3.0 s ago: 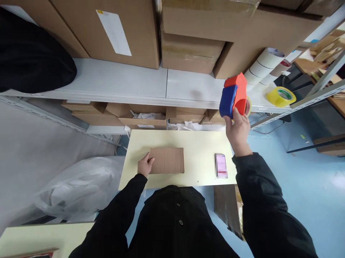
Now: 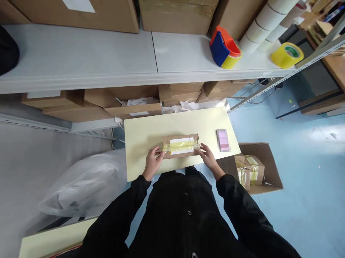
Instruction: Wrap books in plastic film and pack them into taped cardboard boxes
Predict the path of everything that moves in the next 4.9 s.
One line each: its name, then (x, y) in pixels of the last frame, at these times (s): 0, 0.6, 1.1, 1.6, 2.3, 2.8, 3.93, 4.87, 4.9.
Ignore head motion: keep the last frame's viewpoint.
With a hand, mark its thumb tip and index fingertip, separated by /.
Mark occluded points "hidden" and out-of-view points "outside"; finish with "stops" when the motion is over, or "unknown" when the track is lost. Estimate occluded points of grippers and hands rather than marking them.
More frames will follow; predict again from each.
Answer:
small flat taped cardboard parcel: (181, 146) (178, 146) (244, 158) (256, 165) (253, 153) (253, 153) hidden hidden hidden
left hand: (164, 152)/(160, 148) (174, 150)/(166, 146) (264, 157)/(253, 147) unknown
right hand: (198, 150)/(200, 144) (206, 155)/(203, 148) (287, 176)/(280, 172) (282, 180)/(282, 178) (245, 154)/(243, 148) (221, 149)/(221, 143) (183, 156)/(178, 154) (183, 160)/(173, 158) (182, 161)/(172, 159)

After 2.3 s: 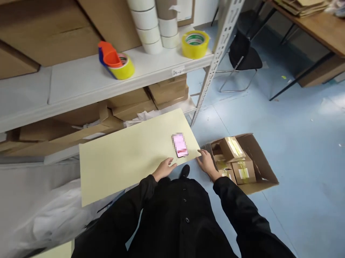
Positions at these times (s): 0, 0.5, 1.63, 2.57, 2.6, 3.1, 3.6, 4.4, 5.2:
small colorful cartoon book: hidden hidden outside outside outside outside outside outside (52, 257)
left hand: (177, 165)/(175, 160) (141, 185)/(140, 179) (101, 215)/(100, 208) (105, 233)/(104, 224) (102, 234)/(101, 227) outside outside unknown
right hand: (197, 158)/(197, 150) (176, 156)/(176, 149) (123, 174)/(122, 173) (125, 178)/(114, 178) (123, 180)/(113, 180) outside outside outside outside

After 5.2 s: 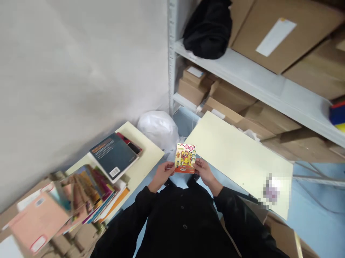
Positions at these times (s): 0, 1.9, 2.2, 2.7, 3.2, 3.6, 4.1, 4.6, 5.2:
small colorful cartoon book: (185, 158) (229, 159) (231, 157) (236, 154) (238, 156) (237, 157) (240, 157) (244, 152) (241, 153)
right hand: (192, 164)/(193, 162) (239, 158)/(238, 157) (245, 154)/(242, 153) (249, 152)/(245, 153) (252, 150)/(247, 148) (252, 155)/(248, 154) (257, 154)/(253, 152) (257, 148)/(253, 151) (253, 150)/(248, 149)

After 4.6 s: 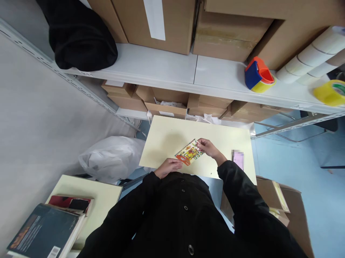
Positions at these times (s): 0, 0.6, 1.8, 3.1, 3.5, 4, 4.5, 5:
orange and blue tape dispenser: (259, 76) (259, 76) (259, 76) (259, 76) (259, 76) (259, 74) (239, 121) (222, 151)
small colorful cartoon book: (190, 152) (188, 154) (168, 138) (159, 125) stops
left hand: (182, 164)/(182, 163) (177, 160)/(178, 160) (160, 149)/(159, 147) unknown
right hand: (196, 145)/(198, 147) (196, 147)/(195, 145) (175, 131)/(178, 132) (175, 131)/(175, 128) (243, 104)/(242, 99) (262, 87)/(256, 82) (243, 139)/(240, 132) (221, 164)/(218, 161)

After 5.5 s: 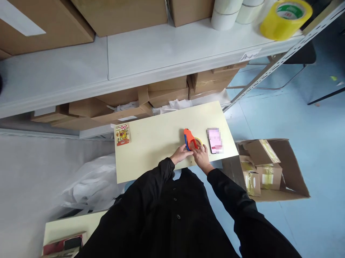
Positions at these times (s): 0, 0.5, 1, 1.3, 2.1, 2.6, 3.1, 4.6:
left hand: (194, 153)/(193, 146) (194, 154)/(191, 144) (170, 165)/(166, 157) (156, 177)/(153, 171) (138, 203)/(135, 194) outside/(106, 257) outside (94, 197)/(95, 195)
right hand: (195, 153)/(191, 150) (193, 154)/(190, 147) (193, 158)/(189, 150) (187, 163)/(183, 159) (177, 175)/(175, 170) (143, 213)/(140, 206) outside (100, 189)/(97, 186)

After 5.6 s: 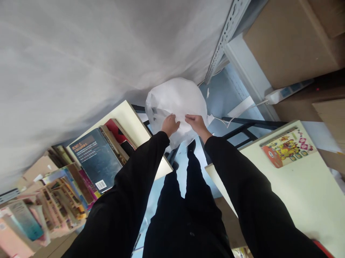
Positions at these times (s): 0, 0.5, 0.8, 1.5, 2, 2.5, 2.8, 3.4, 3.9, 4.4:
white foam wrapping sheet: hidden (180, 118) (180, 119) (193, 161) hidden hidden hidden outside outside (280, 213)
right hand: (185, 119)/(184, 116) (187, 117)/(188, 115) (189, 119)/(189, 115) (225, 176)/(221, 153) unknown

